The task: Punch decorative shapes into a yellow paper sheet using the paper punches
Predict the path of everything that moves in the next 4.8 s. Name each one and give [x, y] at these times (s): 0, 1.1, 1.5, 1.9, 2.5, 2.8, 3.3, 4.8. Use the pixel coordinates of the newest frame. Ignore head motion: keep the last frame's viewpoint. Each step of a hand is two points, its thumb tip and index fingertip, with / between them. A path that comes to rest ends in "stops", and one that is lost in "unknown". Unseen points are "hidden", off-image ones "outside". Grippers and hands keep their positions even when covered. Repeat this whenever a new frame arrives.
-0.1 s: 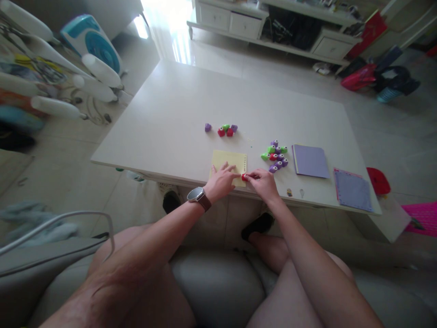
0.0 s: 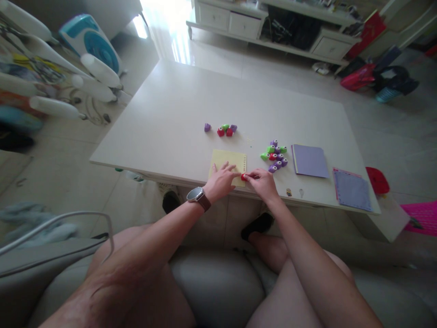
red paper punch: [244, 178] [245, 178] [246, 178] [245, 178] [244, 177] [244, 178] [246, 177] [262, 174]
left hand: [233, 187]/[242, 175] [249, 174]/[243, 176] [251, 174]/[244, 176] [250, 174]/[242, 175] [247, 174]/[244, 174] [249, 175]/[243, 174] [244, 168]/[239, 167] [231, 182]/[235, 175]
right hand: [244, 176]/[244, 178] [244, 175]/[250, 181] [245, 175]/[249, 180] [244, 177]/[247, 182] [244, 177]/[245, 180] [244, 176]/[246, 180] [243, 175]/[247, 173] [261, 177]/[258, 174]

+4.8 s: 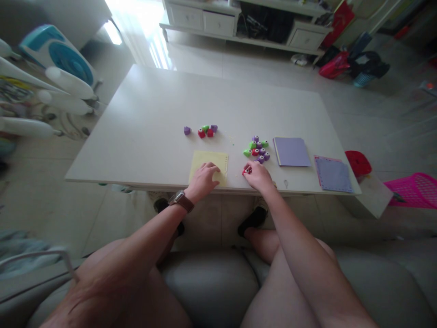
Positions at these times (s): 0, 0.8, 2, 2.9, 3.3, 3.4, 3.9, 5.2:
red paper punch: [247, 170] hidden hidden [257, 166] stops
left hand: [217, 181]/[221, 174] [217, 181]/[220, 174] [216, 180]/[217, 175] [217, 180]/[217, 175] [217, 180]/[217, 175] [217, 180]/[217, 175] [217, 180]/[218, 175] [204, 164]/[202, 158]
right hand: [246, 173]/[244, 171] [238, 178]/[231, 169] [230, 179]/[226, 167] [229, 179]/[225, 173] [229, 179]/[225, 174] [229, 180]/[224, 173] [229, 181]/[224, 176] [233, 172]/[232, 168]

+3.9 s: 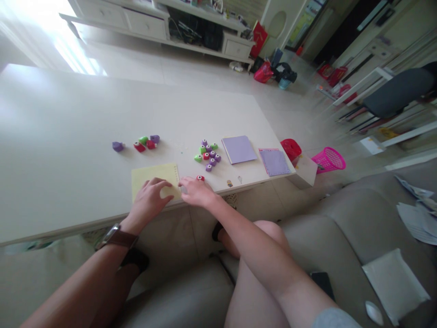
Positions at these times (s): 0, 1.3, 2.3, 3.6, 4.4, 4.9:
red paper punch: [139, 147] [139, 147] [140, 151] [187, 187] stops
left hand: [171, 195]/[172, 188] [151, 182]/[147, 175] [148, 153]/[140, 144] [166, 204]/[176, 201] [172, 198]/[177, 202] [173, 197]/[177, 201]
right hand: [183, 192]/[178, 189] [186, 182]/[186, 177] [186, 176]/[183, 174] [188, 189]/[185, 188] [188, 191]/[185, 190] [187, 187]/[185, 189]

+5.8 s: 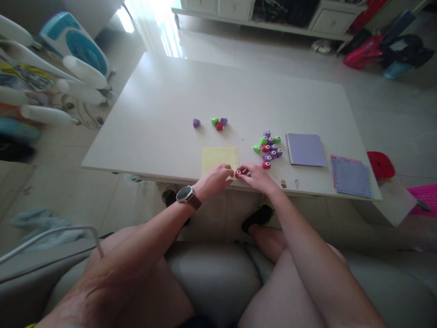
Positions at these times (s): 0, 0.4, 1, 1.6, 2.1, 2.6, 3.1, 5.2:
yellow paper sheet: [220, 163] [220, 163] [221, 163] [221, 162] [215, 150] [215, 155] stops
left hand: [231, 179]/[234, 181] [229, 181]/[234, 170] [240, 172]/[232, 171] [245, 173]/[235, 174] [224, 168]/[228, 161] [225, 169]/[226, 174] [226, 167]/[229, 169] unknown
right hand: [239, 175]/[236, 174] [240, 177]/[237, 171] [237, 171]/[246, 176] [237, 175]/[244, 175] [233, 173]/[241, 173] [241, 171]/[241, 172] [245, 166]/[242, 170] [237, 174]/[236, 171]

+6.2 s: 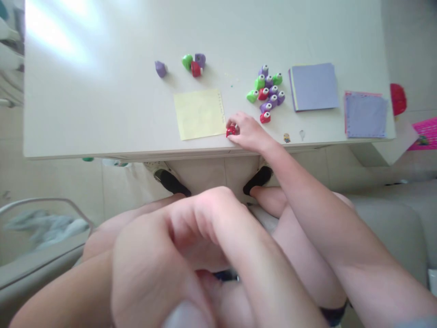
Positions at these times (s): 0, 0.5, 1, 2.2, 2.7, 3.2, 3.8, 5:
yellow paper sheet: [201, 113] [201, 113] [201, 113] [204, 126] [206, 127] stops
red paper punch: [232, 130] [234, 129] [244, 122] [236, 130] [235, 131] [235, 133] [234, 136] [236, 140]
left hand: [177, 260]/[221, 229] [277, 208]/[242, 201] [229, 137]/[220, 142] [221, 142]/[227, 147] [222, 142]/[227, 147] [225, 146]/[230, 138] [216, 148]/[222, 134] [228, 150]/[242, 135]
right hand: [229, 136]/[226, 131] [235, 133]/[229, 132] [234, 127]/[237, 118] [235, 136]/[231, 131] [234, 136]/[231, 131] [237, 138]/[231, 134] [236, 142]/[231, 136] [235, 138]/[238, 137]

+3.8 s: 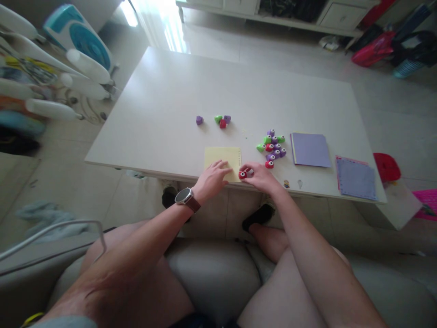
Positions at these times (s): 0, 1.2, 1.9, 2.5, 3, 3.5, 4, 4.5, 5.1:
left hand: [226, 181]/[233, 171] [236, 185]/[249, 175] [233, 184]/[247, 174] [247, 174]/[238, 177] [246, 174]/[239, 174] [244, 169]/[238, 168] [229, 179]/[233, 164] [229, 178]/[232, 164] [228, 175]/[232, 161]

